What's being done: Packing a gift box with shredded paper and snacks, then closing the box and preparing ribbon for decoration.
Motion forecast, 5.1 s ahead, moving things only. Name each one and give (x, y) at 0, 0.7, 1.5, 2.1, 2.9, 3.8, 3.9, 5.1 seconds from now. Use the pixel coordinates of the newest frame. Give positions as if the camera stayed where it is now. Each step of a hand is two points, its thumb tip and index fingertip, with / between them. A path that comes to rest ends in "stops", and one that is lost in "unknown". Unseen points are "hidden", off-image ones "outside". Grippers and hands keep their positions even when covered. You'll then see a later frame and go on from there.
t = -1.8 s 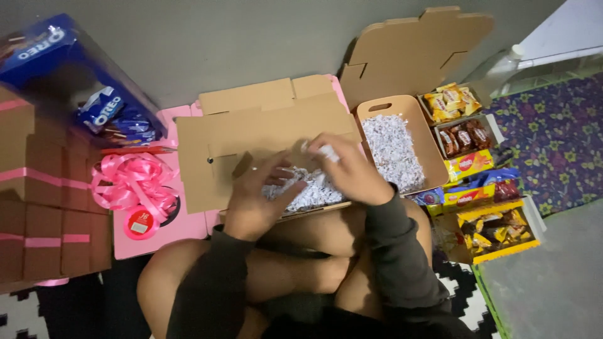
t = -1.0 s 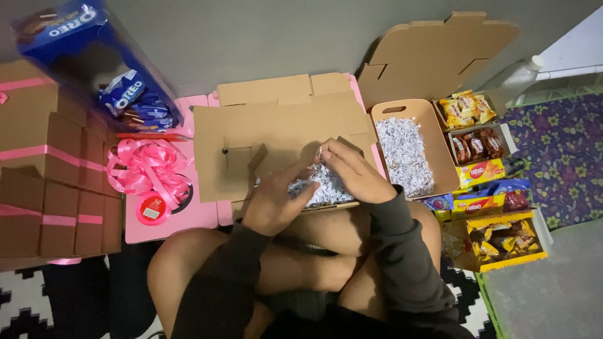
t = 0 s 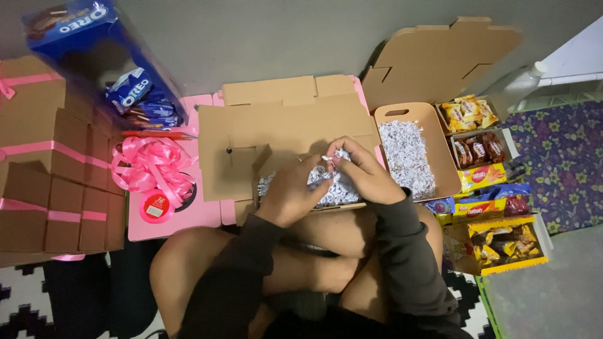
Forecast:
white shredded paper filling: (330, 184) (332, 183) (334, 183) (327, 185) (325, 188) (320, 187) stops
left hand: (336, 180)/(326, 163) (338, 184)/(329, 154) (332, 179)/(326, 158) (314, 180)/(311, 157) (314, 159)/(315, 142) (313, 180)/(311, 173) (316, 180)/(309, 177) (312, 176)/(291, 178)
right hand: (336, 153)/(327, 151) (340, 147)/(331, 143) (343, 156)/(333, 153) (348, 146)/(336, 148) (335, 148)/(322, 153) (329, 171)/(322, 168) (336, 170)/(325, 171) (339, 176)/(335, 167)

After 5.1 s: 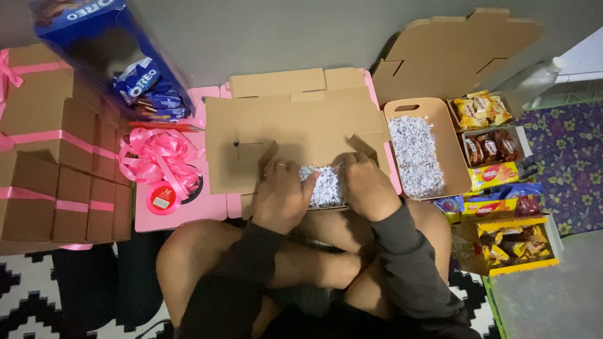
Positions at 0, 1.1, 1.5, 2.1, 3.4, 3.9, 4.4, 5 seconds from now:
left hand: (317, 172)/(296, 173) (312, 169)/(304, 164) (317, 166)/(311, 176) (259, 181)/(261, 177) (186, 251)/(171, 243) (209, 261)/(184, 257) (275, 248)/(218, 230) (294, 213)/(270, 191)
right hand: (345, 173)/(341, 163) (320, 163)/(326, 173) (316, 163)/(324, 178) (349, 160)/(344, 151) (376, 291)/(383, 302) outside (549, 128)/(526, 135) (395, 161)/(407, 135)

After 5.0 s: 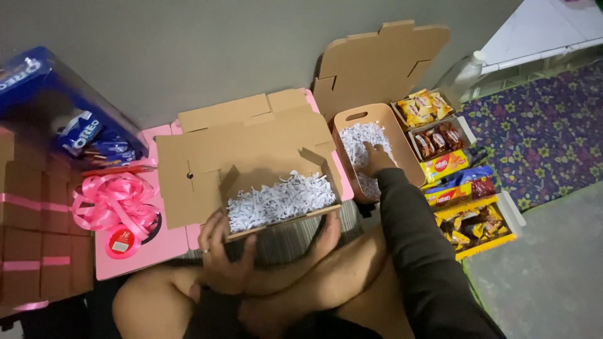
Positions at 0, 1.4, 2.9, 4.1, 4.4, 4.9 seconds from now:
white shredded paper filling: (281, 201) (281, 201) (264, 203) (279, 196) (283, 195) (283, 193)
left hand: (252, 237)/(226, 219) (236, 239)/(228, 235) (245, 195)/(244, 193) (261, 195)/(258, 196) (273, 191)/(273, 183) (266, 205)/(273, 188)
right hand: (357, 168)/(364, 142) (372, 147)/(375, 149) (259, 183)/(248, 183) (300, 182)/(287, 182) (299, 186)/(291, 180) (309, 186)/(289, 183)

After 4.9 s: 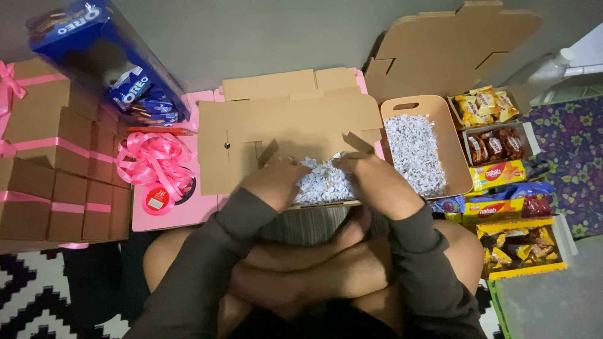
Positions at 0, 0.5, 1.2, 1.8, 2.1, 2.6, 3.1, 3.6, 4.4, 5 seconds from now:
white shredded paper filling: (322, 182) (319, 182) (320, 179) (321, 180) (339, 179) (339, 179) (339, 179) (339, 179) (324, 185) (317, 182)
small tuft of shredded paper: hidden hidden hidden (353, 148) (424, 112) hidden hidden hidden hidden hidden
left hand: (299, 189)/(308, 172) (301, 178)/(303, 169) (290, 188)/(292, 184) (287, 162)/(293, 160) (274, 163)/(283, 158) (318, 151)/(322, 151) (415, 140)/(411, 147) (392, 162)/(399, 151) (299, 185)/(298, 180) (305, 191)/(306, 181)
right hand: (348, 177)/(327, 170) (347, 182)/(339, 176) (351, 181)/(346, 185) (359, 153)/(353, 144) (423, 123)/(427, 110) (438, 123)/(439, 119) (416, 121)/(400, 125) (436, 127)/(442, 129) (337, 196)/(330, 181) (325, 187)/(322, 187)

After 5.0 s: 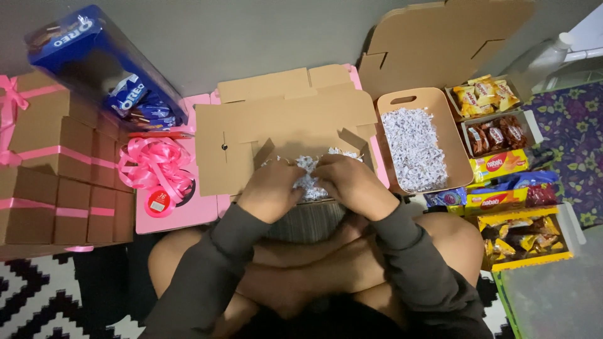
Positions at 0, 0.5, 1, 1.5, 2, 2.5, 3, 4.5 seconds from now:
white shredded paper filling: (309, 178) (314, 183) (318, 181) (331, 175) (332, 178) (331, 179) (307, 177) (337, 182)
clump of shredded paper: hidden hidden (318, 155) (346, 134) (446, 138) hidden hidden hidden
left hand: (300, 188)/(302, 178) (310, 164)/(315, 164) (312, 150)/(304, 139) (310, 175)/(310, 156) (319, 170)/(308, 146) (308, 162)/(309, 158) (275, 195)/(279, 184) (369, 109)/(369, 108)
right hand: (319, 183)/(316, 184) (312, 173)/(298, 147) (320, 159)/(307, 139) (343, 139)/(344, 120) (454, 140)/(451, 132) (445, 140)/(445, 130) (337, 183)/(330, 172) (381, 128)/(385, 118)

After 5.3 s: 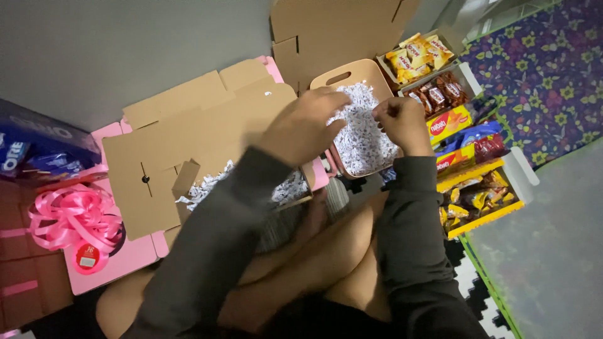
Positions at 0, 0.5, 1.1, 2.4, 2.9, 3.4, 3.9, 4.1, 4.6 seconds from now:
white shredded paper filling: (283, 186) (260, 187) (249, 188) (271, 187) (266, 185) (260, 185) (254, 187) (257, 184) (246, 193)
left hand: (341, 119)/(348, 103) (222, 214)/(217, 185) (222, 194)/(219, 172) (213, 215)/(217, 207) (218, 221)/(217, 216) (220, 203)/(226, 195) (228, 206)/(228, 195) (218, 204)/(213, 187) (202, 208)/(204, 196)
right hand: (379, 115)/(375, 114) (352, 116)/(347, 113) (252, 185)/(244, 173) (263, 98)/(262, 95) (374, 114)/(370, 110) (265, 183)/(263, 185) (234, 212)/(224, 195) (224, 217)/(221, 200) (227, 204)/(224, 208)

